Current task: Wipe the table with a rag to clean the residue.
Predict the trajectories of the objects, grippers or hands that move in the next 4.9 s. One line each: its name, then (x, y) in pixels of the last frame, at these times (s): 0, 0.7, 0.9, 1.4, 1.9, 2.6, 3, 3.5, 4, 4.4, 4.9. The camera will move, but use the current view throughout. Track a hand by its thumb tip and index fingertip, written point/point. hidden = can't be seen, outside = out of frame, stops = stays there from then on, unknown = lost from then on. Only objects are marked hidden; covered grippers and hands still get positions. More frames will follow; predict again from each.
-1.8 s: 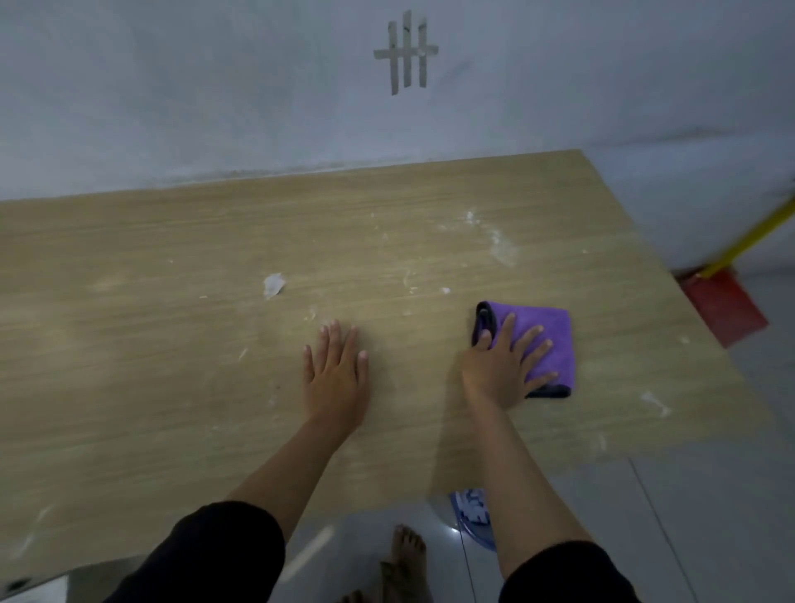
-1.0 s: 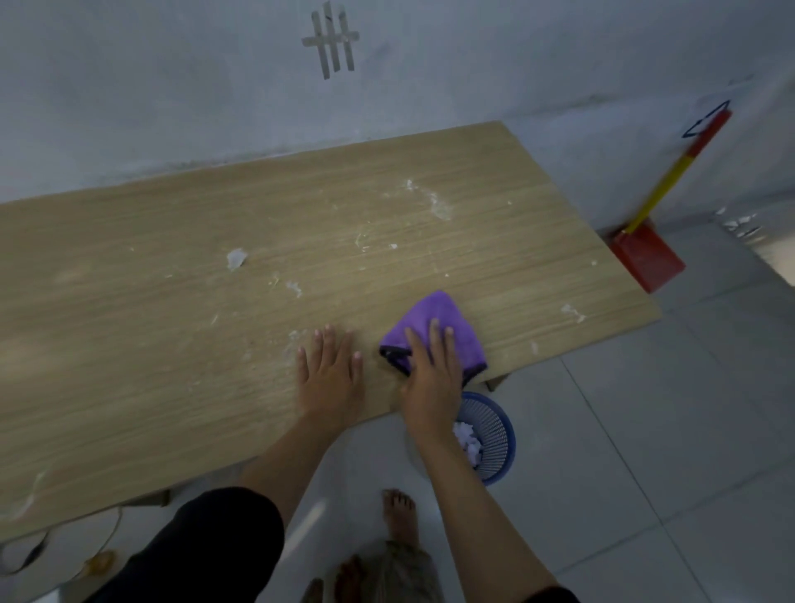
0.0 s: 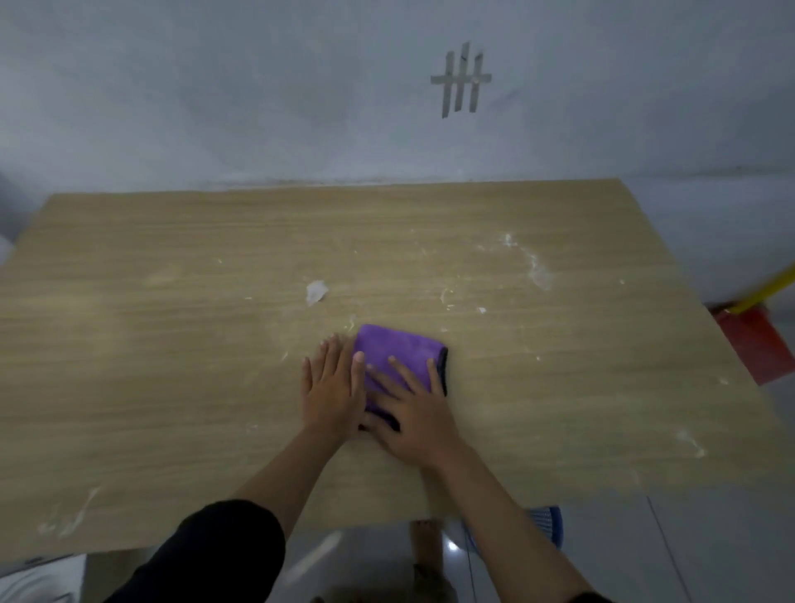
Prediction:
purple rag with black trim: (400, 370) (360, 237) (410, 201) (472, 229) (561, 228) (566, 193) (564, 204) (449, 241) (650, 253) (539, 279) (528, 268)
left hand: (358, 362)/(347, 332) (357, 250)/(330, 246) (373, 238)/(346, 237) (447, 225)/(426, 217) (483, 229)/(467, 218) (502, 214)/(487, 201) (470, 222)/(456, 209) (426, 236)/(409, 226) (482, 257)/(469, 241) (490, 270)/(470, 261) (473, 294)/(453, 278)
right hand: (366, 414)/(363, 385) (343, 264)/(330, 240) (385, 218)/(386, 199) (457, 242)/(450, 239) (555, 228)/(548, 221) (541, 198)/(546, 187) (559, 198)/(554, 196) (440, 257)/(424, 248) (634, 244)/(644, 240) (533, 291)/(519, 278) (518, 279)/(508, 267)

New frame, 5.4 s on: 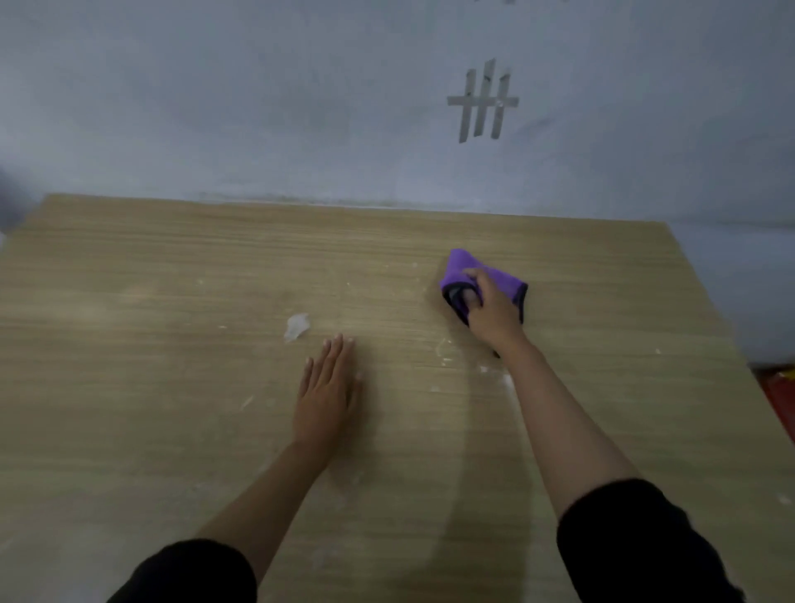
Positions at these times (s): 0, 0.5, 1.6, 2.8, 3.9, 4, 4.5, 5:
purple rag with black trim: (482, 288) (387, 369) (416, 452) (583, 433) outside outside (775, 590) outside
left hand: (359, 376)/(348, 336) (305, 401)/(307, 360) (386, 443)/(391, 429) (605, 468)/(582, 414) outside outside outside/(650, 576) (568, 563)/(551, 516)
right hand: (467, 291)/(463, 274) (400, 363)/(390, 342) (454, 477)/(459, 442) (683, 490)/(659, 470) outside/(730, 593) outside outside (757, 563)/(748, 514)

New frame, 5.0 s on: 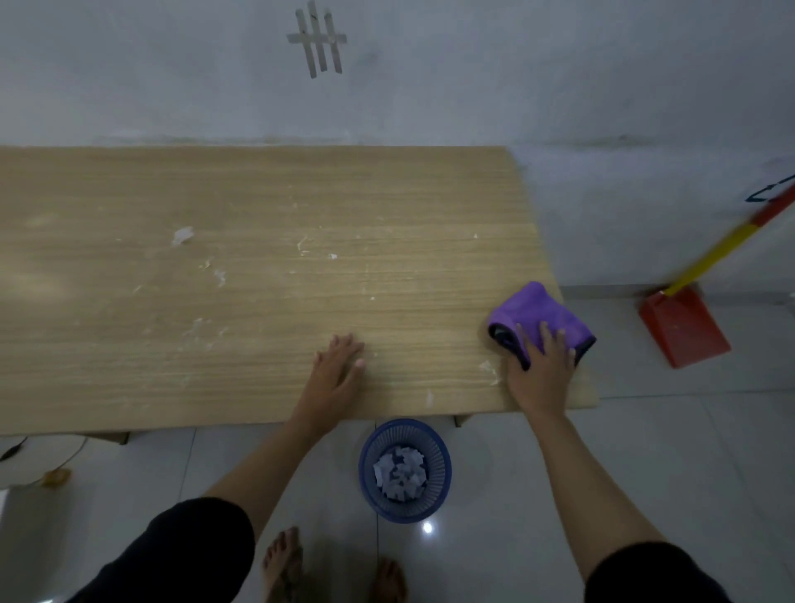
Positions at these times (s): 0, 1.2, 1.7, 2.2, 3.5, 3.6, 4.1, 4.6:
purple rag with black trim: (540, 326) (451, 374) (302, 374) (348, 322) (535, 272) (547, 298) (437, 278) (479, 236)
left hand: (361, 360)/(362, 340) (315, 378)/(317, 347) (214, 372)/(228, 345) (154, 348)/(175, 320) (406, 273)/(410, 255) (409, 275)/(414, 259) (432, 297)/(443, 274) (468, 256)/(481, 253)
right hand: (507, 358)/(515, 334) (426, 390)/(445, 379) (263, 402)/(287, 361) (308, 328)/(341, 303) (499, 267)/(530, 255) (507, 281)/(545, 277) (456, 260)/(457, 260) (516, 244)/(515, 229)

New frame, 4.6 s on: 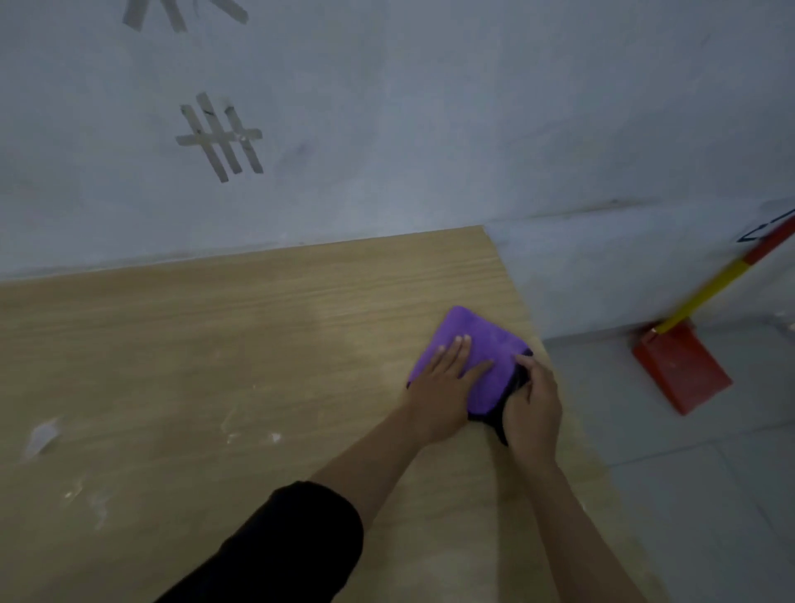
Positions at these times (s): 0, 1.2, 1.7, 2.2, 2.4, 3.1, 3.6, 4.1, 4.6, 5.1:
purple rag with black trim: (472, 367) (279, 341) (95, 433) (206, 480) (45, 600) outside outside (55, 346) outside outside
left hand: (463, 403)/(476, 384) (284, 358)/(288, 337) (120, 451)/(117, 416) outside/(40, 518) outside outside outside outside outside outside
right hand: (526, 389)/(519, 359) (327, 401)/(332, 370) (261, 412)/(269, 382) (160, 501)/(214, 451) outside/(27, 595) outside outside (13, 352)/(56, 316) outside outside

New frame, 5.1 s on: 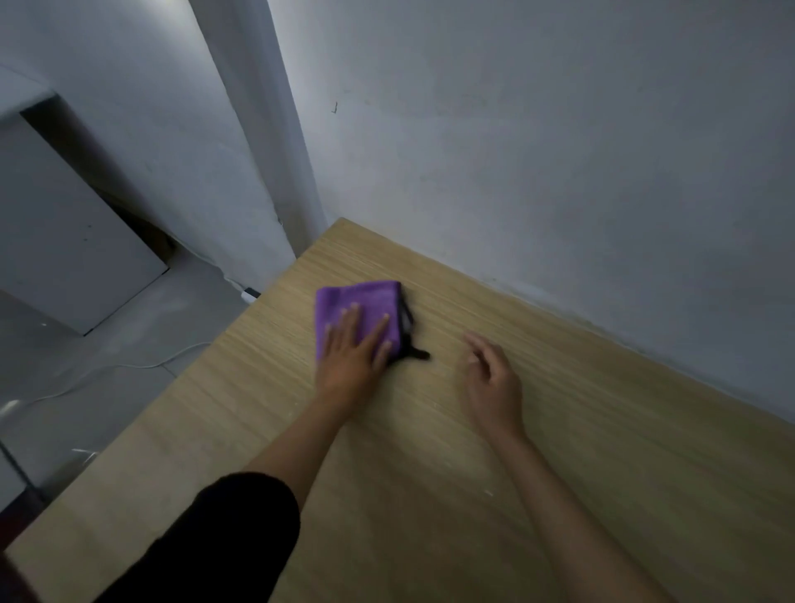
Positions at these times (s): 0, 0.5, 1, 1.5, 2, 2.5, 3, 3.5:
purple rag with black trim: (361, 326) (388, 388) (278, 474) (333, 533) (109, 581) (232, 570) (307, 360) (379, 266)
left hand: (388, 341)/(382, 312) (400, 426)/(409, 388) (301, 532)/(311, 470) (80, 557)/(118, 526) outside/(36, 513) (176, 540)/(182, 515) (281, 340)/(271, 325) (351, 272)/(357, 257)
right hand: (472, 356)/(463, 332) (473, 354)/(471, 334) (307, 455)/(308, 426) (289, 550)/(332, 510) outside/(102, 550) (272, 586)/(325, 566) (353, 358)/(369, 335) (410, 284)/(414, 264)

